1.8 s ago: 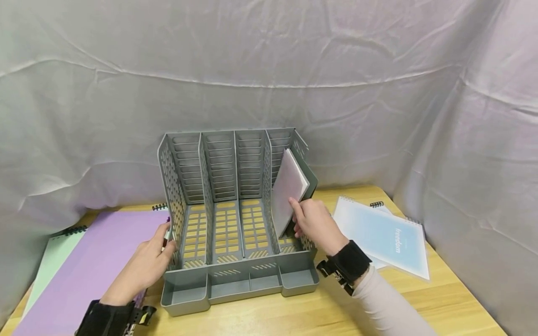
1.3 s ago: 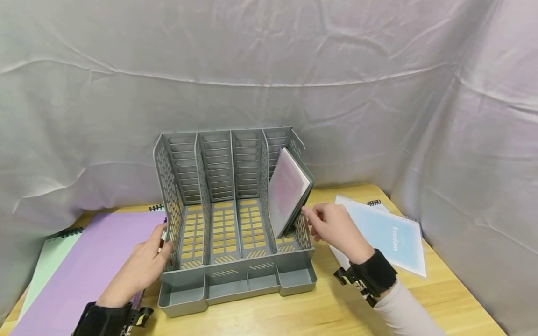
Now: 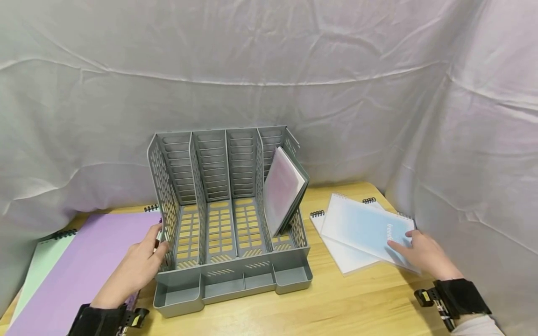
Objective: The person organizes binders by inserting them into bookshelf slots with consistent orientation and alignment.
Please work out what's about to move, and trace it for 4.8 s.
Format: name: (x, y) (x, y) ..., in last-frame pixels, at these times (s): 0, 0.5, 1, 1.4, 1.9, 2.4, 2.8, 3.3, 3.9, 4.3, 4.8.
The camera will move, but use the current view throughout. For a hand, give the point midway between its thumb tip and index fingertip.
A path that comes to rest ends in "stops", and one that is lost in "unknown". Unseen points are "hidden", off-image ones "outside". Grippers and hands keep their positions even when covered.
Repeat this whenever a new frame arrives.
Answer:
blue notebook with white spiral: (370, 231) (369, 231) (369, 230) (368, 229) (365, 228) (366, 225) (365, 224) (367, 221) (368, 218) (370, 216) (375, 216)
right hand: (399, 238) (407, 247) (406, 251) (403, 247) (402, 243) (402, 239) (398, 239) (400, 236) (400, 229) (407, 218) (413, 214)

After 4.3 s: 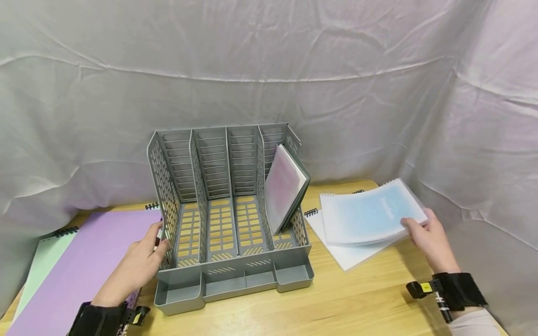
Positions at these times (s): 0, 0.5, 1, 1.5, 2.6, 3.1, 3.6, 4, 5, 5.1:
blue notebook with white spiral: (372, 216) (377, 215) (381, 211) (386, 204) (390, 196) (397, 193) (402, 191) (404, 189) (368, 184) (361, 184)
right hand: (408, 216) (415, 212) (424, 205) (431, 192) (433, 187) (449, 185) (467, 187) (473, 184) (438, 183) (427, 180)

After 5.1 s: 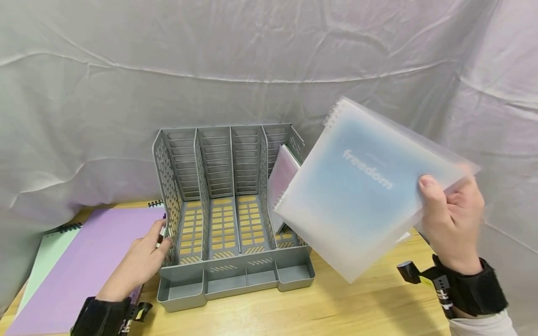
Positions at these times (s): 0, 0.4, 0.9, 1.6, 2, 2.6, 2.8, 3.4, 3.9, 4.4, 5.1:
blue notebook with white spiral: (364, 185) (342, 182) (321, 177) (294, 173) (285, 171) (275, 163) (271, 160) (266, 158) (262, 173) (260, 177) (260, 186)
right hand: (430, 181) (400, 169) (372, 165) (340, 163) (325, 161) (305, 155) (298, 153) (293, 155) (287, 165) (282, 170) (282, 178)

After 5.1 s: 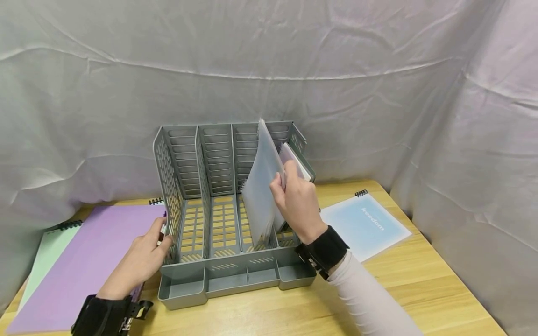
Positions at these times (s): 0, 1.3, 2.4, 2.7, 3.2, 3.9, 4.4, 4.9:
right hand: (284, 177) (283, 186) (280, 193) (285, 194) (307, 195) (347, 194) (365, 201) (378, 212)

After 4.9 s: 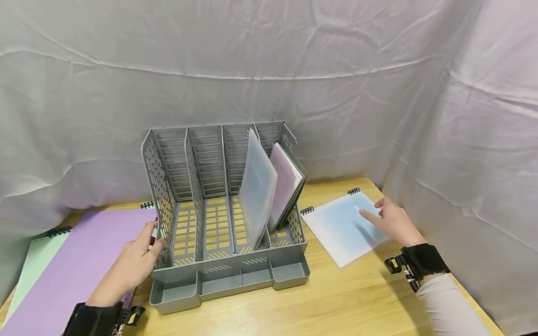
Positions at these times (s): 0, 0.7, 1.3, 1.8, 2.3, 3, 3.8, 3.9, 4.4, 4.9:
blue notebook with black rings: (348, 227) (348, 227) (349, 227) (348, 226) (346, 225) (345, 222) (345, 213) (345, 212) (346, 208) (352, 201)
right hand: (370, 209) (382, 219) (389, 226) (389, 229) (388, 231) (384, 219) (377, 199) (376, 198) (377, 194) (385, 184)

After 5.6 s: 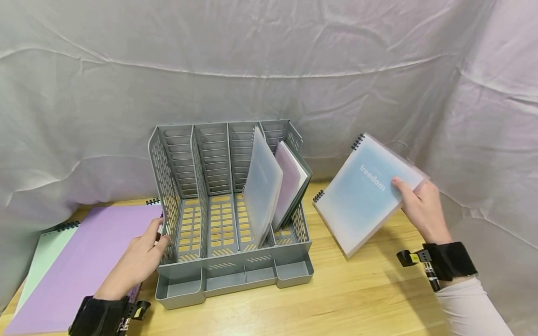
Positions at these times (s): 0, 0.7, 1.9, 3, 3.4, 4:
blue notebook with black rings: (366, 193) (375, 190) (391, 192) (393, 206) (381, 214) (355, 221)
right hand: (397, 179) (407, 175) (436, 176) (438, 192) (430, 196) (400, 203)

